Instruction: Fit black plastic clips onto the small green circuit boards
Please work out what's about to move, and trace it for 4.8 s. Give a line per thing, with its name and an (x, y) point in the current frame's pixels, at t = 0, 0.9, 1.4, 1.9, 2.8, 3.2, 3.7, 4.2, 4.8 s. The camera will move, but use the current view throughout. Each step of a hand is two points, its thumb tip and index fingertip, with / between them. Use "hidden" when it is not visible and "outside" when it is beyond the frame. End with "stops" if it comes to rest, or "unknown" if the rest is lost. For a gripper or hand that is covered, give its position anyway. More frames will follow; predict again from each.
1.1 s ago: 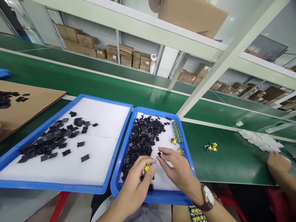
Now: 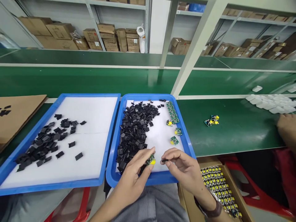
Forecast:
small green circuit board with yellow component: (151, 160) (155, 162) (156, 161) (157, 163) (154, 165) (156, 166) (155, 166) (154, 166) (153, 167)
black plastic clip: (164, 162) (160, 159) (160, 162) (159, 164) (155, 165) stops
left hand: (151, 166)/(155, 150) (153, 171)/(157, 155) (154, 171)/(156, 159) (154, 172)/(158, 159) (153, 172)/(156, 159) (153, 171)/(158, 159) (152, 172)/(159, 160) (152, 172)/(158, 160) (152, 172)/(156, 159)
right hand: (167, 162)/(166, 161) (164, 164)/(158, 155) (164, 166)/(161, 163) (162, 167)/(160, 167) (159, 166)/(156, 167) (159, 166)/(158, 167) (159, 165)/(158, 167) (159, 166)/(157, 168) (157, 169)/(156, 163)

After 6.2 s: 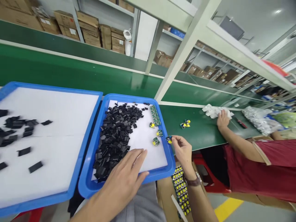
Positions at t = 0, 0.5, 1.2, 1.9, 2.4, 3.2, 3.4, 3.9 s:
small green circuit board with yellow component: (169, 140) (185, 123) (192, 125) stops
small green circuit board with yellow component: (156, 142) (155, 140) (137, 167) (125, 157) (131, 165) (134, 166) stops
black plastic clip: hidden hidden (132, 128) (139, 148) (143, 160) (138, 165) stops
left hand: (146, 171)/(148, 152) (150, 154)/(158, 145) (140, 177)/(147, 170) (129, 161)/(132, 149) (133, 168)/(135, 157) (132, 172)/(137, 160) (133, 172)/(137, 161) (132, 172)/(137, 163)
right hand: (173, 138)/(170, 139) (180, 121)/(181, 119) (133, 130)/(128, 128) (139, 147)/(138, 147) (147, 162)/(145, 159) (140, 168)/(139, 166) stops

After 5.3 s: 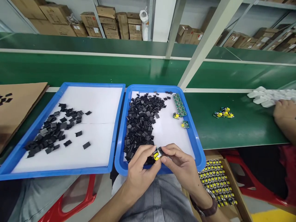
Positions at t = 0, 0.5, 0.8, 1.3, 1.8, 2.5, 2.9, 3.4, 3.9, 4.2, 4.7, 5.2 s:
small green circuit board with yellow component: (157, 154) (157, 154) (195, 129) (217, 111) hidden hidden hidden hidden hidden hidden hidden hidden
small green circuit board with yellow component: (176, 115) (176, 115) (176, 115) (176, 115) (172, 127) (158, 161) (137, 149) (147, 152) (155, 156) (152, 154) (160, 151) (165, 157)
small green circuit board with yellow component: (185, 124) (185, 124) (185, 124) (185, 124) (178, 128) (177, 131) stops
black plastic clip: hidden hidden hidden hidden hidden (155, 116) (156, 137) (162, 156) (169, 153) (166, 155) (174, 155) (169, 155)
left hand: (157, 157)/(159, 148) (158, 157)/(160, 148) (162, 157)/(163, 141) (167, 131)/(172, 128) (167, 128)/(173, 125) (159, 164)/(166, 154) (146, 143)/(152, 152) (163, 150)/(161, 154) (163, 155)/(166, 156) (164, 155)/(164, 155) (164, 157)/(163, 143) (162, 162)/(165, 152)
right hand: (162, 159)/(161, 151) (160, 164)/(159, 156) (198, 130)/(195, 128) (208, 108)/(209, 105) (179, 131)/(174, 126) (156, 118)/(156, 116) (157, 139)/(156, 135) (172, 161)/(157, 159) (168, 158)/(167, 153) (168, 159)/(167, 152) (177, 156)/(176, 156) (172, 158)/(171, 154)

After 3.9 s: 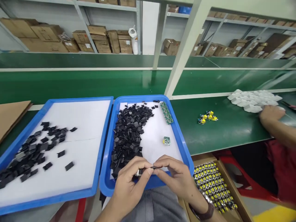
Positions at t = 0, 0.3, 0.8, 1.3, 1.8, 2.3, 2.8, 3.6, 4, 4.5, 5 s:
small green circuit board with yellow component: (140, 172) (139, 170) (146, 167) (150, 172) (151, 171) (153, 172) (151, 166) (146, 171) (150, 170) (151, 173) (153, 176)
left hand: (149, 169)/(152, 170) (150, 170)/(151, 170) (150, 172)/(150, 156) (149, 177)/(151, 166) (150, 178)/(152, 169) (148, 178)/(152, 167) (151, 176)/(156, 175) (151, 177)/(156, 172) (147, 179)/(150, 163) (149, 180)/(154, 170) (149, 181)/(155, 171)
right hand: (155, 172)/(152, 167) (154, 174)/(151, 167) (164, 169)/(162, 169) (158, 172)/(156, 168) (157, 173)/(156, 169) (158, 174)/(154, 170) (159, 175)/(157, 171) (161, 174)/(159, 173) (159, 175)/(155, 176) (158, 174)/(155, 177) (159, 175)/(155, 173)

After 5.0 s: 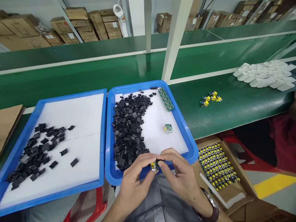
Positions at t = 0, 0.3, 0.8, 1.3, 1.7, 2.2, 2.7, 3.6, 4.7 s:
small green circuit board with yellow component: (154, 165) (152, 161) (155, 162) (155, 163) (155, 162) (154, 162) (154, 165) (174, 136) (213, 101)
left hand: (153, 169)/(157, 159) (153, 169)/(157, 163) (154, 170)/(155, 155) (153, 169)/(157, 160) (151, 168)/(157, 159) (153, 168)/(155, 160) (153, 168)/(158, 161) (160, 164)/(158, 145) (161, 138)/(170, 136)
right hand: (162, 163)/(157, 162) (163, 166)/(159, 166) (161, 167)/(159, 166) (162, 164)/(160, 164) (161, 163)/(160, 164) (161, 164)/(160, 166) (159, 163)/(158, 167) (180, 134)/(177, 134) (174, 114)/(169, 107)

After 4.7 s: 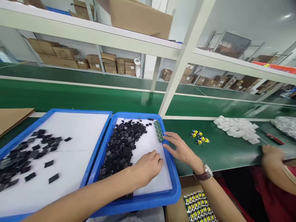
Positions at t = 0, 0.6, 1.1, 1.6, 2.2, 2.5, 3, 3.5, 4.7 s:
small green circuit board with yellow component: (159, 160) (133, 194) (125, 189) (129, 187) (134, 185) (134, 179) (133, 180) (135, 180) (136, 187)
black plastic clip: hidden hidden (138, 148) (141, 172) (147, 186) (150, 186) (143, 185) (140, 182) (142, 184)
left hand: (151, 167)/(160, 167) (136, 196)/(141, 183) (124, 187)/(131, 186) (138, 180)/(138, 177) (143, 184)/(144, 190) (132, 173)/(140, 170) (133, 188)/(137, 172) (132, 189)/(137, 173) (137, 192)/(140, 178)
right hand: (165, 145)/(163, 139) (135, 151)/(135, 149) (137, 151)/(137, 148) (140, 178)/(139, 184) (150, 188)/(149, 187) (152, 186)/(151, 187) (145, 184)/(144, 183) (143, 185)/(139, 183) (143, 189)/(142, 181)

